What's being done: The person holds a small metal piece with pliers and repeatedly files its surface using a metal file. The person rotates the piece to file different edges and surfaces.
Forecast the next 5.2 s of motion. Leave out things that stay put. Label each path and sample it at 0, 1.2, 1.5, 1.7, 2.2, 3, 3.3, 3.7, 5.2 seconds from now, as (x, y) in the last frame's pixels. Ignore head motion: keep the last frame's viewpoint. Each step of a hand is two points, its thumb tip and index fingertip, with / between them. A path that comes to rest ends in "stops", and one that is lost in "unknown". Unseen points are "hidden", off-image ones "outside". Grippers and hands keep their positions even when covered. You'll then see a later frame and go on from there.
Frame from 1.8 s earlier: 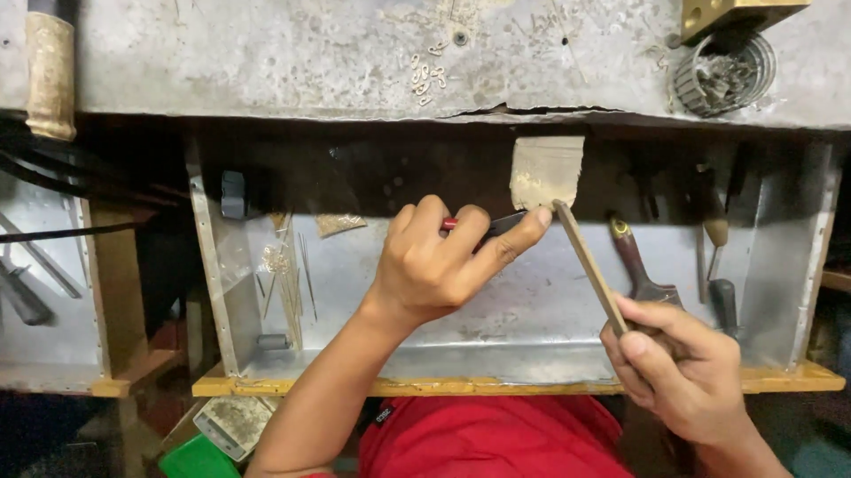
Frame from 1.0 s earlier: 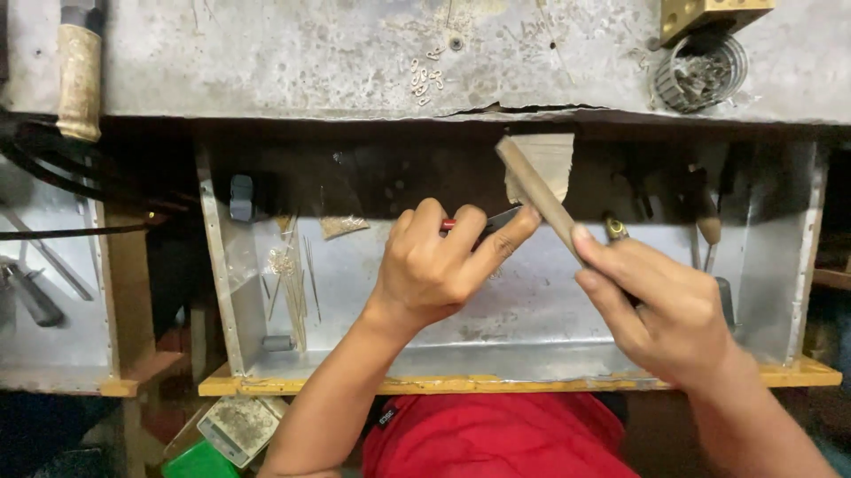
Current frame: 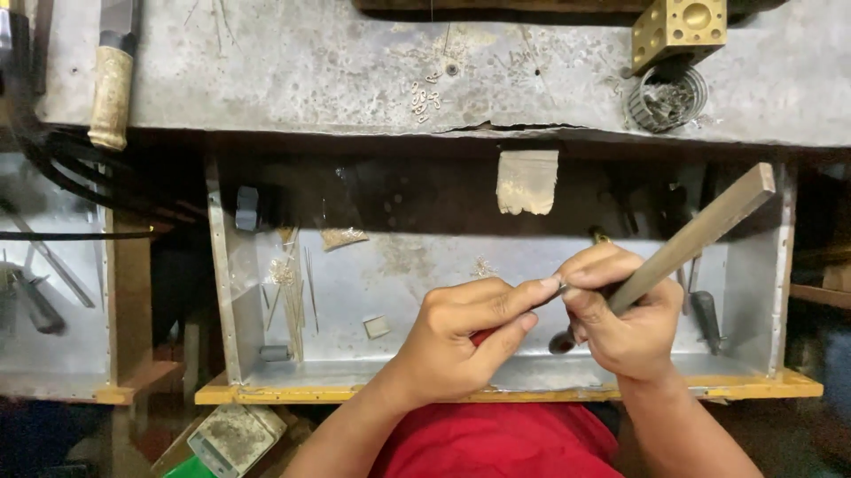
long flat metal file: (652, 272) (604, 296) (573, 307) (570, 290) (581, 302) (585, 304) (555, 242) (579, 286) (540, 241)
red-handled pliers: (499, 323) (475, 246) (478, 231) (479, 223) stops
small metal piece: (564, 284) (531, 213) (531, 218) (531, 221) (530, 223) (532, 220) (530, 221) (528, 221) hidden
left hand: (530, 316)/(550, 285) (500, 232)/(527, 218) (499, 229)/(528, 221) (500, 219)/(529, 223) (498, 219)/(524, 226) (490, 206)/(526, 224) (504, 215)/(526, 219) (500, 215)/(525, 224) (506, 223)/(512, 231)
right hand: (572, 292)/(577, 285) (611, 331)/(619, 262) (594, 342)/(576, 297) (591, 333)/(580, 280) (600, 343)/(587, 294) (602, 343)/(592, 295) (577, 278)/(568, 234) (595, 325)/(588, 281) (563, 282)/(552, 238)

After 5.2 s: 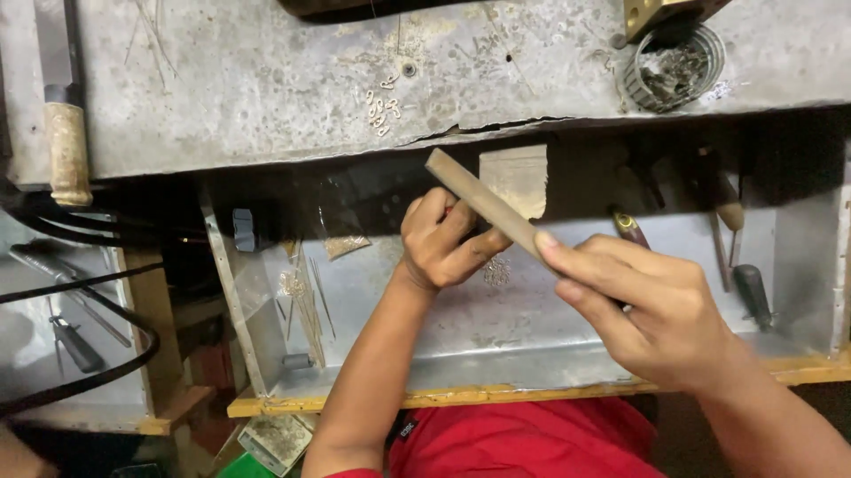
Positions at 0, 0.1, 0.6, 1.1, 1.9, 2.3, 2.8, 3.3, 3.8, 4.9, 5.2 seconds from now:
long flat metal file: (535, 243) (587, 253) (530, 239) (551, 250) (568, 252) (554, 263) (574, 297) (586, 312) (594, 289) (663, 268) (636, 267)
red-handled pliers: (469, 224) (471, 225) (471, 229) (468, 225) (470, 224) (470, 226) (469, 228) (471, 232) (471, 226) (501, 346) (498, 315)
small metal piece: hidden (517, 222) hidden hidden (518, 224) (517, 225) (516, 226) (517, 225) (522, 224) (571, 308) (558, 277)
left hand: (498, 223)/(507, 229) (496, 215)/(512, 226) (495, 226)/(514, 226) (492, 223)/(511, 231) (494, 222)/(513, 229) (494, 225)/(517, 227) (493, 226)/(515, 231) (495, 227)/(511, 231) (502, 226)/(519, 230) (537, 343)/(555, 308) (523, 304)/(540, 286)
right hand: (564, 286)/(547, 239) (613, 293)/(606, 257) (562, 283)/(541, 235) (573, 291)/(556, 246) (591, 299)/(583, 245) (571, 301)/(562, 254) (589, 337)/(582, 287) (604, 350)/(584, 306) (616, 330)/(595, 279) (580, 304)/(577, 296) (590, 303)/(579, 237)

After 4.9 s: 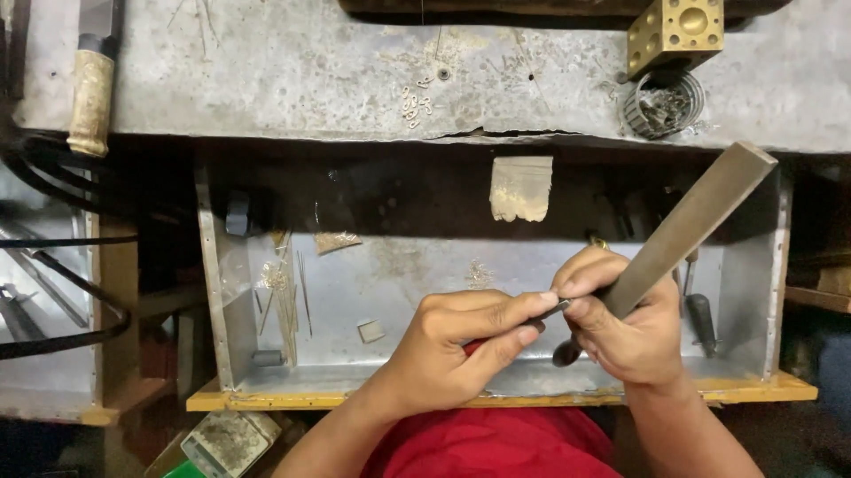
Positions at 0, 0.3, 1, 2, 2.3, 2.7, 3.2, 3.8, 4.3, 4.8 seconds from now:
long flat metal file: (645, 272) (620, 273) (560, 271) (585, 317) (543, 250) (567, 294) (629, 263) (614, 262) (584, 314) (591, 261)
red-handled pliers: (499, 333) (496, 307) (474, 236) (472, 236) (470, 234) (472, 235) (502, 291) (493, 293) (471, 237) (471, 233)
small metal piece: (564, 303) (554, 275) (527, 226) (531, 224) (529, 224) (527, 224) (553, 267) (551, 261) (529, 223) (531, 220)
left hand: (532, 333)/(552, 300) (516, 301)/(540, 279) (482, 225)/(530, 225) (486, 223)/(530, 226) (491, 228)/(521, 228) (486, 224)/(528, 228) (523, 298)/(537, 265) (516, 285)/(538, 263) (490, 230)/(528, 228) (488, 227)/(530, 223)
right hand: (571, 300)/(568, 294) (579, 301)/(570, 245) (575, 310)/(570, 267) (603, 362)/(594, 309) (567, 296)/(563, 252) (581, 341)/(582, 293) (567, 278)/(558, 260) (568, 289)/(570, 233) (609, 357)/(589, 311) (606, 308)/(602, 259)

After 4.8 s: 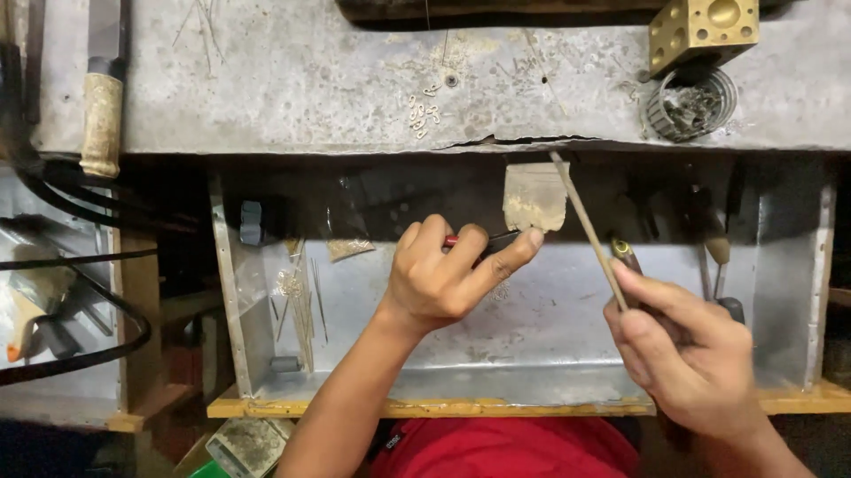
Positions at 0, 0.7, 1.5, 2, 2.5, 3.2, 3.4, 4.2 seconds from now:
long flat metal file: (608, 270) (614, 317) (594, 299) (670, 286) (690, 297) (618, 308) (598, 321) (615, 281)
red-handled pliers: (480, 244) (479, 244) (478, 245) (522, 337) (528, 354) (480, 270) (476, 259) (487, 235)
small metal piece: (543, 230) (541, 233) (539, 232) (581, 303) (586, 316) (537, 232) stops
left hand: (498, 237)/(541, 233) (502, 235)/(544, 234) (494, 231)/(542, 230) (546, 328)/(565, 308) (555, 355)/(570, 324) (505, 255)/(531, 244) (493, 249)/(536, 238) (507, 224)/(536, 238)
right hand: (624, 319)/(620, 267) (636, 361)/(619, 307) (610, 336)/(602, 290) (590, 310)/(588, 290) (599, 323)/(596, 314) (631, 348)/(627, 275) (621, 355)/(596, 308) (635, 314)/(611, 265)

